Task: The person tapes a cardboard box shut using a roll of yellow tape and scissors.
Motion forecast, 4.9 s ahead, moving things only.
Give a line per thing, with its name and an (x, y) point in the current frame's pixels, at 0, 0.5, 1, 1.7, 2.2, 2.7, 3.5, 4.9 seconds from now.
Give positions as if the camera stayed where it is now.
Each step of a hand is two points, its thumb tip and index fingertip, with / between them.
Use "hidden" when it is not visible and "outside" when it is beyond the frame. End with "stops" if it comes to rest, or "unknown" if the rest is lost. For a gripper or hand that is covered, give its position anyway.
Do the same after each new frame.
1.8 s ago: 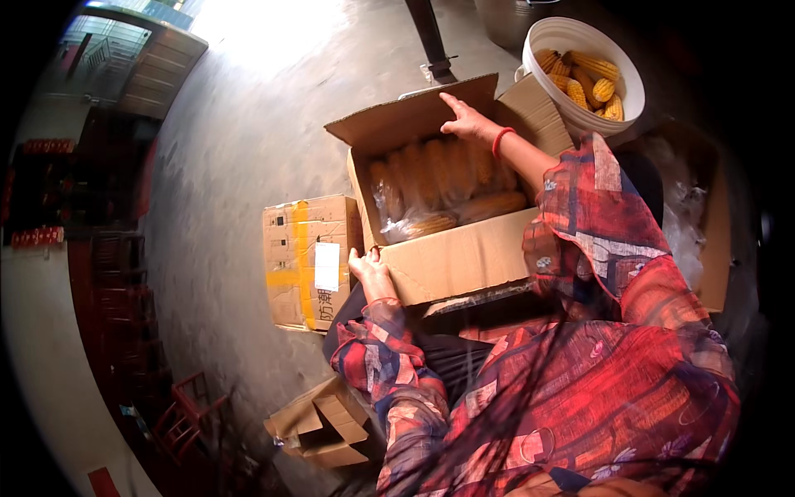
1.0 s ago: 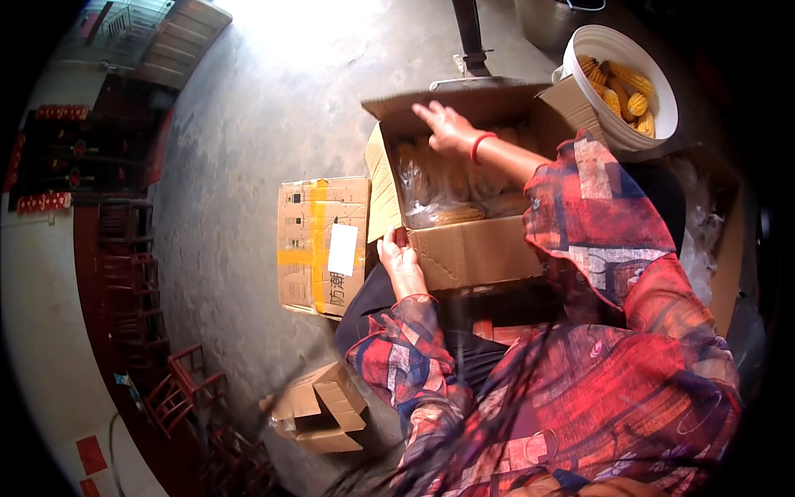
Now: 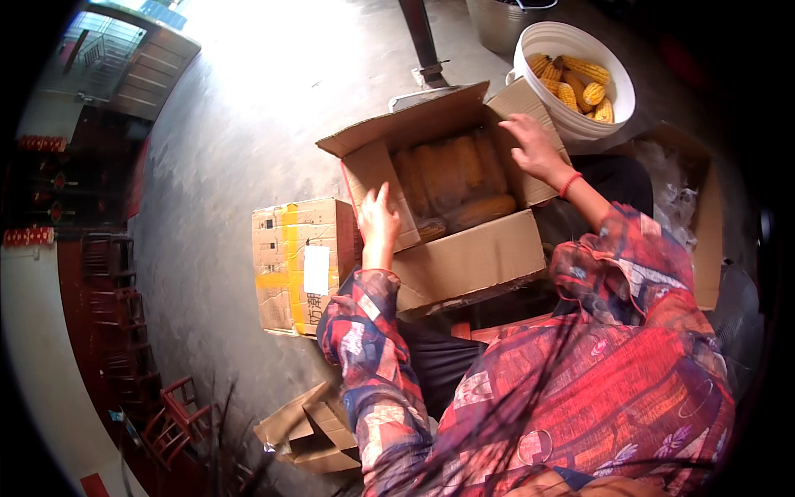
cardboard box with red edges: (450, 193) (444, 189) (435, 195) (432, 193) (430, 193) (428, 181) (434, 183) (441, 181)
left hand: (392, 211)/(385, 183) (387, 151)/(379, 113) (421, 222)/(423, 188) (465, 279)/(465, 241) (389, 270)/(369, 273) (339, 250)/(352, 250) (391, 207)/(390, 199) (422, 201)/(408, 181)
right hand: (518, 150)/(506, 119) (510, 186)/(500, 168) (487, 213)/(475, 196) (505, 196)/(495, 184) (506, 193)/(497, 186) (497, 171)/(493, 173) (461, 118)/(447, 110) (479, 166)/(473, 158)

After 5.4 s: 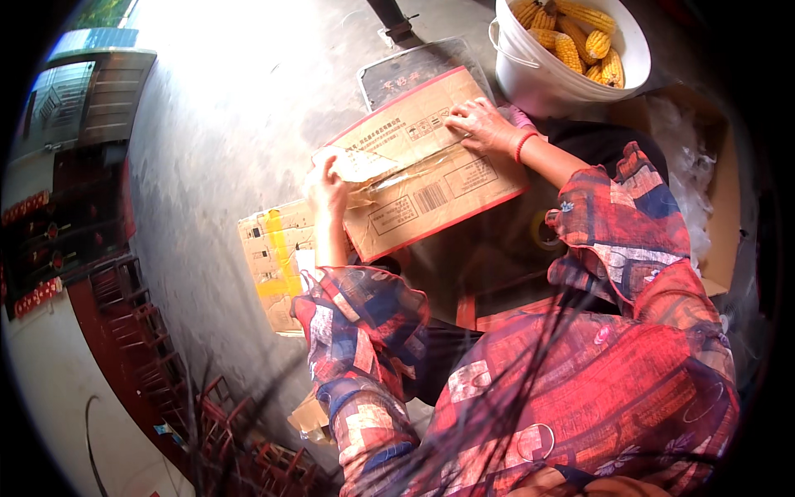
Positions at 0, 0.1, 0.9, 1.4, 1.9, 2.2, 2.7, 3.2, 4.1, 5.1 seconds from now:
left hand: (335, 172)/(332, 156) (319, 180)/(313, 176) (322, 203)/(321, 199) (321, 207)/(321, 203) (325, 207)/(325, 204) (324, 206)/(322, 202) (337, 194)/(343, 183) (333, 192)/(330, 193) (326, 202)/(324, 193) (353, 173)/(343, 152)

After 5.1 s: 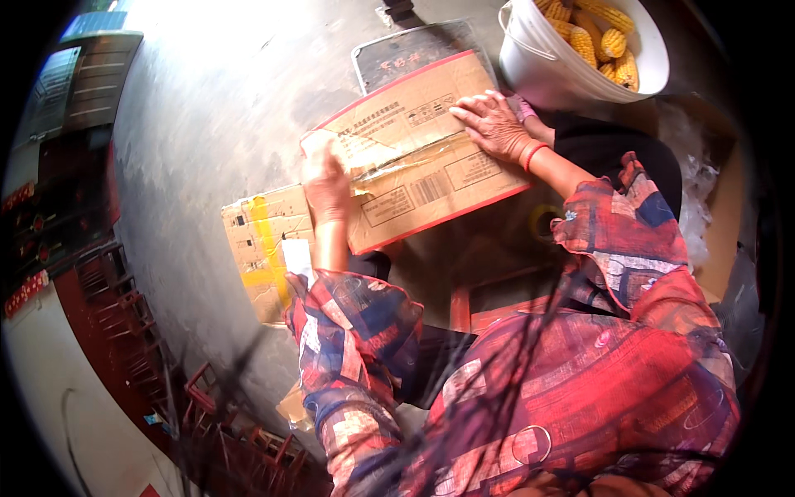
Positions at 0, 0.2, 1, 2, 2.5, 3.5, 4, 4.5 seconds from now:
roll of yellow tape: (545, 221) (545, 221) (545, 221) (545, 221) (521, 249) (433, 217) (426, 219) (423, 219)
left hand: (343, 160)/(333, 138) (438, 174)/(437, 140) (449, 173)/(445, 141) (447, 172)/(443, 139) (445, 179)/(442, 144) (321, 178)/(328, 181) (320, 188)/(320, 187) (325, 189)/(328, 186)
right hand: (470, 129)/(456, 110) (466, 122)/(451, 102) (495, 108)/(496, 115) (543, 205)/(545, 199) (518, 241)/(514, 226) (437, 169)/(435, 152) (440, 179)/(431, 171) (432, 180)/(427, 177)

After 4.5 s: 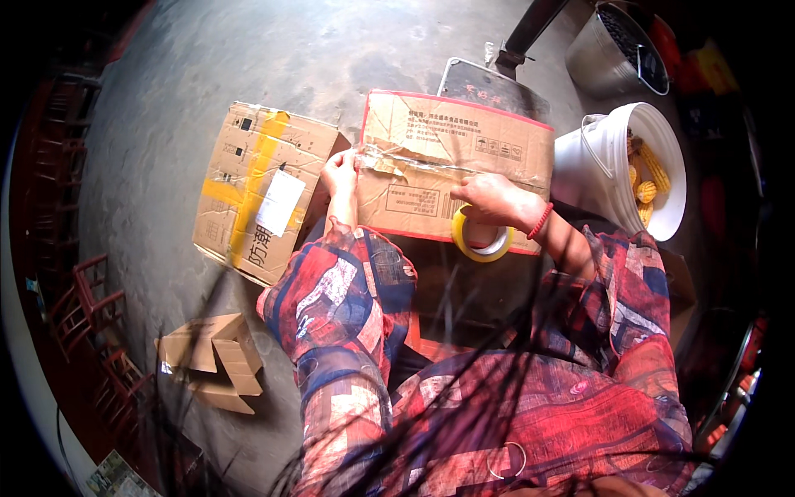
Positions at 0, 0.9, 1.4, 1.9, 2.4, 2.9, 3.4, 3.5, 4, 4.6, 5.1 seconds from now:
roll of yellow tape: (482, 231) (487, 229) (491, 230) (496, 230) (521, 212) (507, 203) (502, 183) (527, 189) (552, 177) (546, 171) (540, 176)
left hand: (353, 150)/(355, 149) (370, 145)/(362, 141) (381, 152)/(360, 126) unknown
right hand: (471, 204)/(466, 199) (479, 201)/(474, 190) (494, 214)/(485, 201) (484, 215)/(486, 208) (484, 196)/(484, 183) (476, 232)/(477, 227) (481, 195)/(473, 181) (501, 188)/(480, 179) (538, 178)/(510, 164) (534, 179)/(508, 167) (523, 176)/(497, 166)

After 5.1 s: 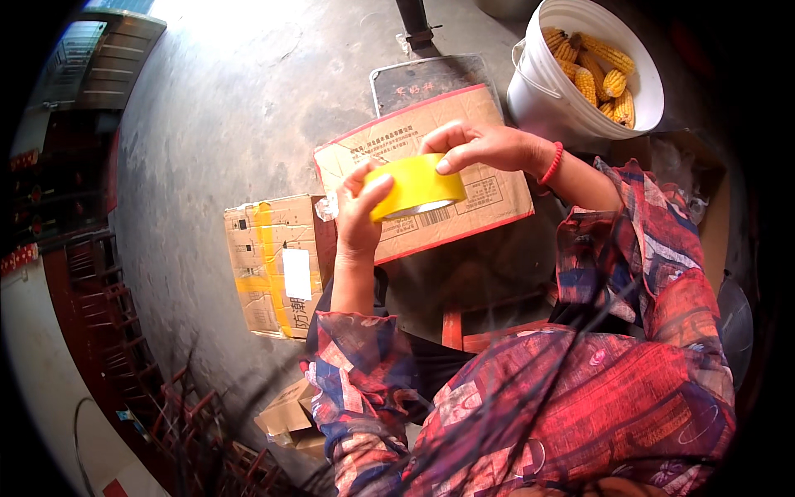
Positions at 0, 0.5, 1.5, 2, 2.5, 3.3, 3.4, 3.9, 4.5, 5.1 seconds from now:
roll of yellow tape: (414, 186) (427, 175) (400, 151) stops
left hand: (385, 179)/(388, 179) (372, 164)/(384, 141) (406, 159)/(404, 145) (417, 163)/(409, 145) (422, 163)/(412, 148) (421, 162)/(411, 145) (417, 162)/(407, 145) (414, 162)/(406, 142) (419, 162)/(408, 142) (421, 163)/(408, 142)
right hand: (439, 172)/(419, 172) (435, 164)/(419, 168) (423, 144)/(413, 151) (427, 144)/(409, 147) (425, 146)/(406, 147) (425, 141)/(411, 146) (424, 142)/(413, 149) (426, 139)/(410, 146) (422, 140)/(409, 147) (418, 146)/(404, 146)

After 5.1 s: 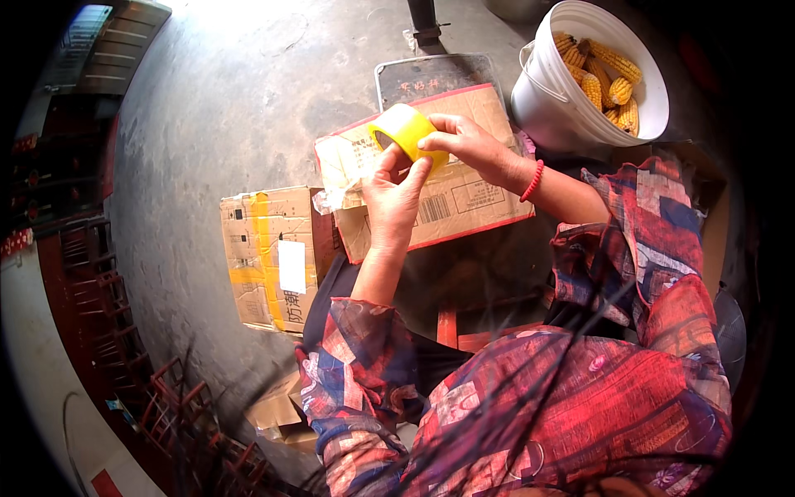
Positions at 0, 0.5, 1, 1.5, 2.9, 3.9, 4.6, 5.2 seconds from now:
roll of yellow tape: (407, 140) (409, 141) (414, 154) (436, 173) (441, 195) stops
left hand: (428, 159)/(415, 137) (425, 158)/(417, 138) (393, 144)/(404, 145) (299, 193)/(295, 190) (341, 198)/(331, 188) (364, 193)/(360, 189) (358, 192)/(359, 197) (350, 192)/(352, 200)
right hand: (425, 141)/(411, 141) (426, 138)/(414, 142) (426, 129)/(412, 144) (444, 188)/(445, 178) (334, 193)/(340, 183) (365, 173)/(365, 173) (359, 188)/(365, 190) (351, 191)/(360, 193)

